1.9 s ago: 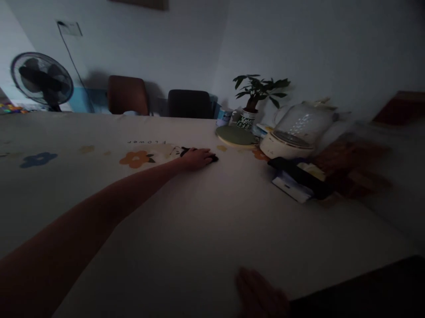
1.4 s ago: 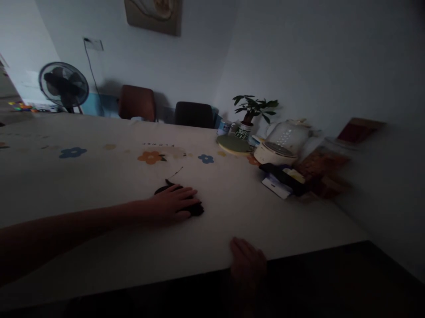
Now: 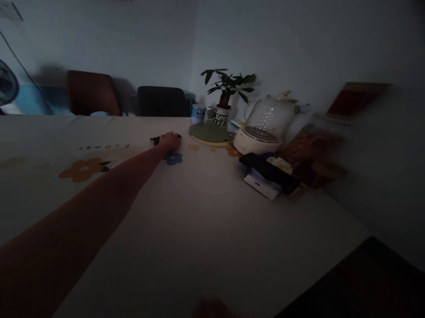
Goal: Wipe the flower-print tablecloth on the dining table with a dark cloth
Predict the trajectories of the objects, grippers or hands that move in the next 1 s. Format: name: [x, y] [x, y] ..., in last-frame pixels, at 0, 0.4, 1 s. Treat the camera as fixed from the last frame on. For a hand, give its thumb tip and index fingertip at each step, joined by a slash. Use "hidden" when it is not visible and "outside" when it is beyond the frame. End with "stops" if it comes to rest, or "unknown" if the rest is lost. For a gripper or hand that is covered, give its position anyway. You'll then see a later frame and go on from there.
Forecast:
dark wiping cloth: [166, 140] [199, 161] [137, 246]
left hand: [180, 140]/[179, 138] [212, 165]/[216, 160] [133, 255]/[155, 233]

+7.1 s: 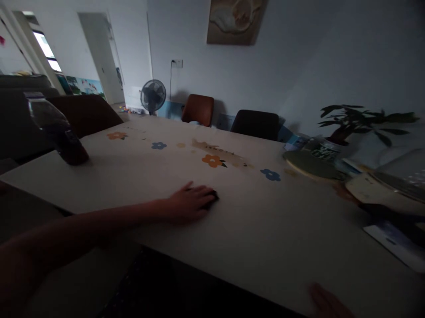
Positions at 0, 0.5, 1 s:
dark wiping cloth: [206, 198] [129, 157] [214, 184]
left hand: [205, 211]/[214, 198] [135, 159]/[135, 153] [222, 195]/[222, 183]

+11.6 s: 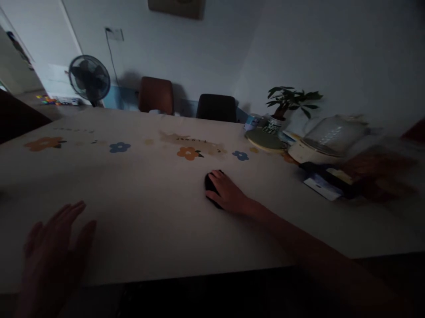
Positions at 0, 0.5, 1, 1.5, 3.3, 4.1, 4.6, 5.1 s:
dark wiping cloth: [213, 187] [93, 164] [110, 179] [253, 215] [148, 240] [92, 159] [121, 160] [147, 161]
right hand: [204, 192]/[204, 180] [71, 177]/[86, 164] [96, 196]/[101, 180] [247, 223]/[240, 201] [149, 235]/[136, 212] unknown

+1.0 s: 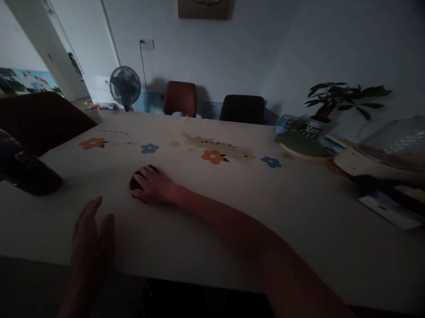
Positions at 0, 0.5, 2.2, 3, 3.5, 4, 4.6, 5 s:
dark wiping cloth: [141, 178] [289, 234] [176, 243] [127, 158] [150, 160] [172, 162] [215, 200] [164, 145]
left hand: [111, 214]/[99, 196] [79, 221]/[70, 199] [149, 233]/[152, 213] [124, 154]/[121, 149] unknown
right hand: [130, 193]/[134, 178] [281, 242]/[272, 215] [178, 239]/[166, 214] unknown

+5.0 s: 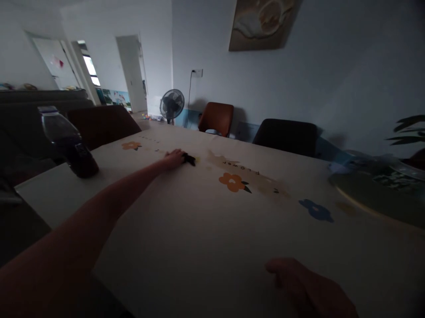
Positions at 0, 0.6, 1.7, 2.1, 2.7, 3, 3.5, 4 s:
dark wiping cloth: [185, 158] [161, 167] [186, 176] [147, 154] [286, 238] [342, 308] [246, 241] [136, 177]
left hand: [183, 159]/[186, 158] [155, 169]/[164, 164] [182, 184]/[187, 186] [153, 161]/[154, 162] [314, 279]/[316, 254] [312, 290]/[333, 281] [86, 184]/[95, 177] [77, 187]/[88, 184]
right hand: [279, 264]/[267, 274] [266, 272]/[256, 278] [280, 268]/[271, 276] [298, 263]/[281, 264] [352, 267]/[320, 265] [368, 297]/[340, 267] [236, 241]/[240, 222] [117, 182]/[131, 172]

